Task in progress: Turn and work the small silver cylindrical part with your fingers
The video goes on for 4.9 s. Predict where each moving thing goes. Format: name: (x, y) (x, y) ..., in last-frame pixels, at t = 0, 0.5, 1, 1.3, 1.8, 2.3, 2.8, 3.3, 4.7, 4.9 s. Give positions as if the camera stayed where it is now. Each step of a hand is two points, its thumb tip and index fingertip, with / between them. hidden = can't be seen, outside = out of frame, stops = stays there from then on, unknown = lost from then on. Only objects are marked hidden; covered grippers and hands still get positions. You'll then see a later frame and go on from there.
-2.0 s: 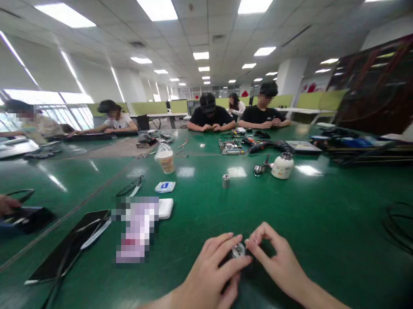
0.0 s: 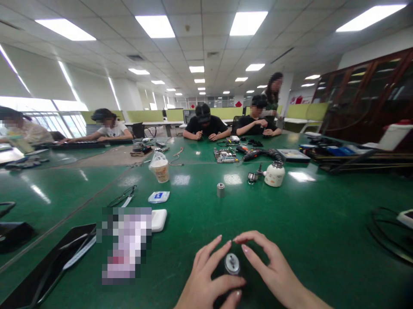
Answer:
small silver cylindrical motor: (232, 265) (232, 266) (232, 266) (232, 267) (232, 273) (231, 273) (234, 274) (234, 275) (232, 273) (232, 273)
left hand: (228, 286)/(243, 279) (220, 283)/(243, 283) (225, 283)/(244, 285) (217, 284)/(231, 285) (234, 269)/(239, 263) (210, 244)/(214, 240) (236, 272)/(242, 265) (234, 272)/(243, 266) (243, 293)/(232, 271) (242, 294)/(231, 269)
right hand: (243, 248)/(234, 244) (246, 233)/(244, 231) (231, 259)/(226, 256) (230, 267)/(228, 262) (230, 290)/(229, 262) (230, 295)/(225, 266) (229, 291)/(226, 269) (229, 289)/(226, 272) (243, 237)/(240, 236) (252, 234)/(251, 233)

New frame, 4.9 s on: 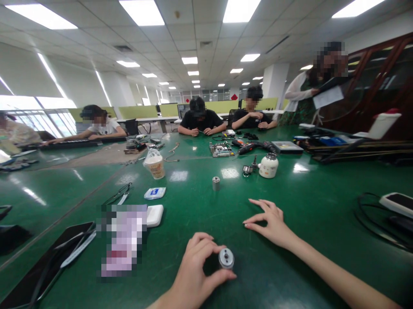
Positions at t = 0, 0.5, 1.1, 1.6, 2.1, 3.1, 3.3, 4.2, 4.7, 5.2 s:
small silver cylindrical motor: (226, 260) (227, 258) (228, 256) (231, 255) (229, 257) (232, 257) (233, 257) (229, 254) stops
left hand: (235, 278)/(225, 256) (237, 277)/(228, 255) (237, 273)/(232, 252) (228, 274)/(240, 257) (209, 242)/(214, 228) (233, 251)/(234, 246) (234, 251)/(236, 247) (236, 269)/(231, 249) (235, 266)/(236, 243) (234, 266)/(233, 238)
right hand: (246, 224)/(245, 222) (228, 250)/(223, 249) (230, 252)/(227, 253) (230, 269)/(224, 253) (228, 272)/(224, 250) (228, 270)/(224, 251) (228, 270)/(224, 252) (245, 224)/(245, 222) (236, 237)/(234, 234) (229, 268)/(235, 242)

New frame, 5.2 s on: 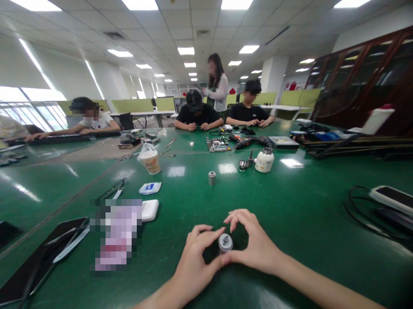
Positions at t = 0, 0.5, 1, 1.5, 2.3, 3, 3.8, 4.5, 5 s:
left hand: (228, 258)/(227, 231) (224, 237)/(228, 235) (204, 222)/(208, 219) (224, 238)/(230, 237) (231, 255)/(228, 237) (232, 257)/(228, 236) (231, 257)/(228, 238) (229, 243)/(232, 237) (201, 224)/(205, 218)
right hand: (223, 259)/(230, 235) (221, 258)/(220, 241) (222, 260)/(220, 242) (222, 258)/(220, 243) (226, 242)/(224, 237) (240, 215)/(239, 211) (221, 243)/(224, 242) (227, 259)/(220, 239) (224, 258)/(219, 242)

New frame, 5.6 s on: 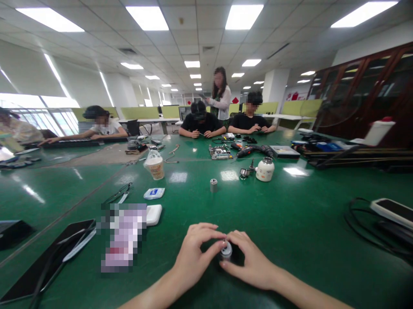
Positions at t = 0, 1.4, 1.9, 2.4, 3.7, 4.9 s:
left hand: (224, 242)/(226, 238) (230, 262)/(228, 242) stops
right hand: (223, 264)/(220, 248) (234, 220)/(231, 220) (233, 223)/(230, 220) (225, 245)/(222, 244) (237, 220)/(239, 217) (229, 245)/(228, 250)

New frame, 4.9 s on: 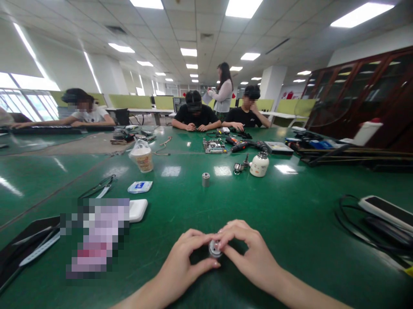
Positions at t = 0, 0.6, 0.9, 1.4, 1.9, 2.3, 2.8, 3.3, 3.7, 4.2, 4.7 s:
right hand: (218, 244)/(218, 251) (221, 241)/(225, 223) (227, 220)/(231, 220) (234, 214)/(236, 216) (218, 245)/(217, 248) (219, 245)/(221, 238) (236, 214)/(243, 217) (217, 244)/(226, 251) (222, 240)/(227, 226) (236, 210)/(240, 208) (215, 244)/(217, 244)

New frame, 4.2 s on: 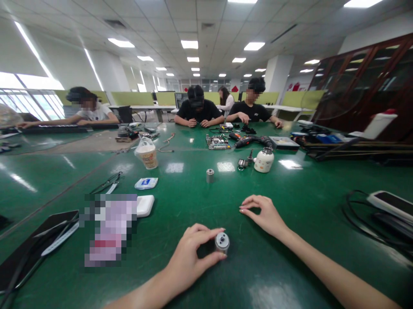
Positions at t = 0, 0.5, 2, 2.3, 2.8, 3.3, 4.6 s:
left hand: (224, 257)/(226, 231) (225, 256)/(227, 235) (224, 256)/(227, 234) (224, 256)/(227, 234) (225, 257)/(226, 231) (225, 257)/(227, 240) (225, 257)/(226, 231)
right hand: (241, 205)/(246, 203) (222, 238)/(224, 238) (224, 237)/(229, 237) (227, 239)/(227, 227) (239, 209)/(241, 211) (225, 237)/(224, 240) (239, 209)/(241, 209)

